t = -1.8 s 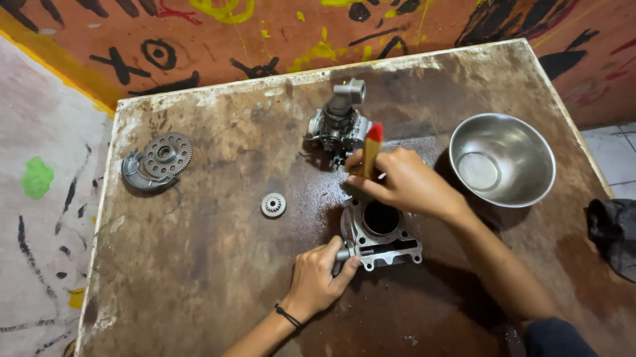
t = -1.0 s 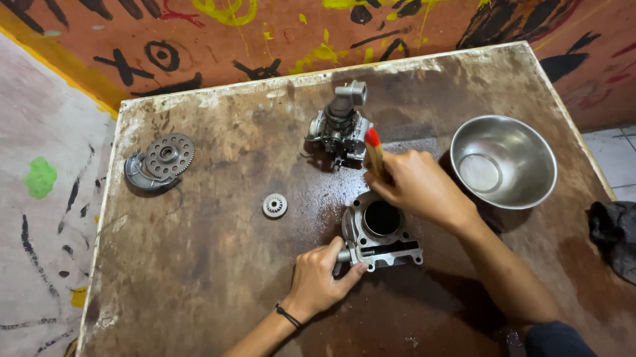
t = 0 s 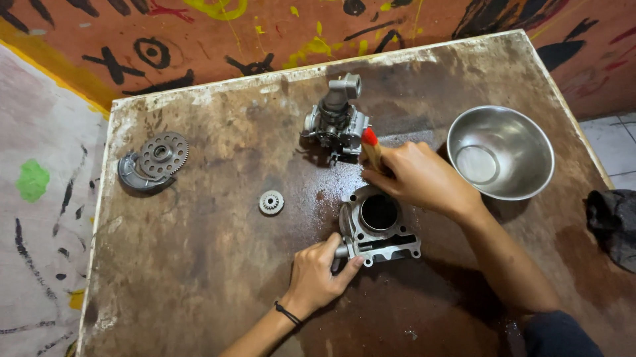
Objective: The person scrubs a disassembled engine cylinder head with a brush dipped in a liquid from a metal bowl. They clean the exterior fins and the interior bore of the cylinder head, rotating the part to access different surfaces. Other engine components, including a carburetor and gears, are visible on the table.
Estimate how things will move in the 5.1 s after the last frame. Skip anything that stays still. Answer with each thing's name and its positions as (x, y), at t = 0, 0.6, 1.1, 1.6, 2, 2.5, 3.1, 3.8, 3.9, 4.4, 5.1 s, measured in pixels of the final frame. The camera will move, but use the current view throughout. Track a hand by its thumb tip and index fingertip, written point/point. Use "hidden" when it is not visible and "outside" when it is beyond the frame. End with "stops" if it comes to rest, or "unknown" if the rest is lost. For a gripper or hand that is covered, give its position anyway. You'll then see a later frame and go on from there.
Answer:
wooden brush with red tip: (375, 159) (406, 182) (413, 186) (411, 176) (413, 176) (415, 170) (421, 180) (425, 185) (428, 180) (428, 191) (438, 196)
right hand: (367, 175)/(377, 167) (391, 196)/(395, 185) (394, 202)/(393, 187) (389, 193)/(389, 179) (391, 191)/(390, 177) (391, 184)/(388, 170) (400, 200)/(398, 187) (398, 200)/(398, 190) (402, 202)/(402, 191) (403, 199)/(405, 190) (414, 219)/(409, 200)

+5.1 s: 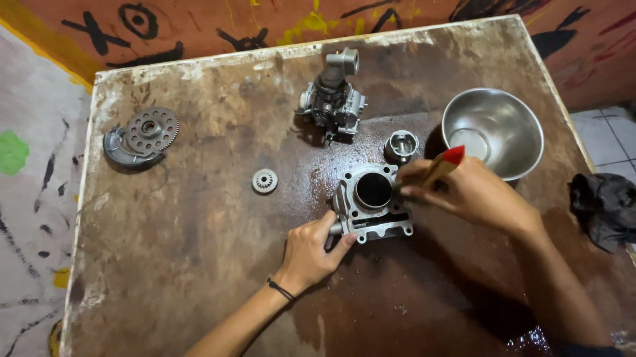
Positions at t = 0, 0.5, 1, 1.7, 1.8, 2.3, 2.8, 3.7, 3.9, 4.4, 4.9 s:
wooden brush with red tip: (431, 174) (434, 173) (434, 210) (434, 211) (432, 207) (424, 187) (426, 202) (426, 212) (426, 203) (430, 214) (435, 215)
right hand: (407, 195)/(402, 177) (410, 193)/(400, 177) (414, 226)/(397, 202) (413, 225)/(395, 205) (425, 220)/(399, 203) (411, 204)/(393, 181) (404, 226)/(389, 208) (407, 231)/(395, 211) (407, 223)/(393, 204) (410, 237)/(391, 223) (419, 238)/(403, 226)

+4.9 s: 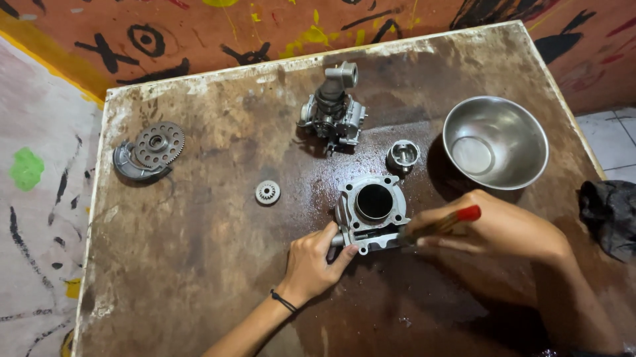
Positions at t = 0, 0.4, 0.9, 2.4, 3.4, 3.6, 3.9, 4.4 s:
wooden brush with red tip: (438, 226) (442, 219) (444, 221) (445, 211) (446, 209) (447, 214) (446, 207) (446, 209)
right hand: (423, 249)/(407, 236) (422, 243)/(404, 223) (426, 247)/(406, 231) (422, 234)/(407, 216) (426, 229)/(408, 211) (423, 240)/(404, 220) (424, 230)/(406, 211) (427, 231)/(411, 211)

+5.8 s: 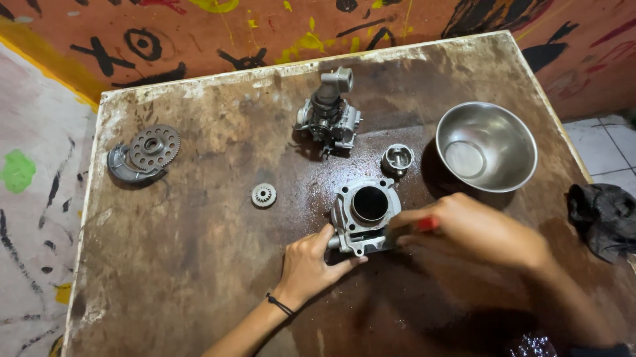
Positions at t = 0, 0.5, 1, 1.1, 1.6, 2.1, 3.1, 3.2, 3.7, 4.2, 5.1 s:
wooden brush with red tip: (410, 230) (402, 232) (383, 234) (399, 227) (385, 230) (375, 249) (395, 238) (391, 244) (385, 250) (370, 253) (361, 246)
right hand: (402, 246)/(386, 232) (395, 251)/(377, 235) (373, 251)/(360, 238) (398, 241)/(383, 230) (379, 248)/(364, 236) (367, 257)/(349, 238) (388, 252)/(379, 237) (385, 254)/(373, 240) (389, 261)/(368, 241) (380, 259)/(354, 240) (362, 259)/(355, 236)

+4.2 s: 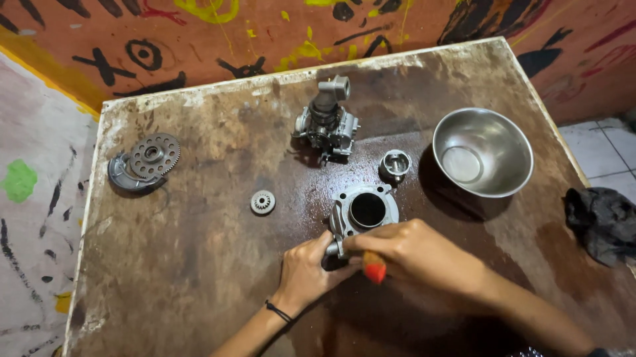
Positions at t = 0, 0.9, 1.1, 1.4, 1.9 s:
wooden brush with red tip: (366, 258) (356, 250) (356, 246) (344, 231) (325, 229)
left hand: (360, 262)/(332, 248) (354, 265)/(338, 241) (354, 265)/(337, 239) (354, 264)/(337, 235) (354, 262)/(333, 243)
right hand: (376, 264)/(350, 245) (357, 263)/(350, 241) (348, 258)/(350, 240) (338, 245)/(332, 220) (326, 246)/(335, 233)

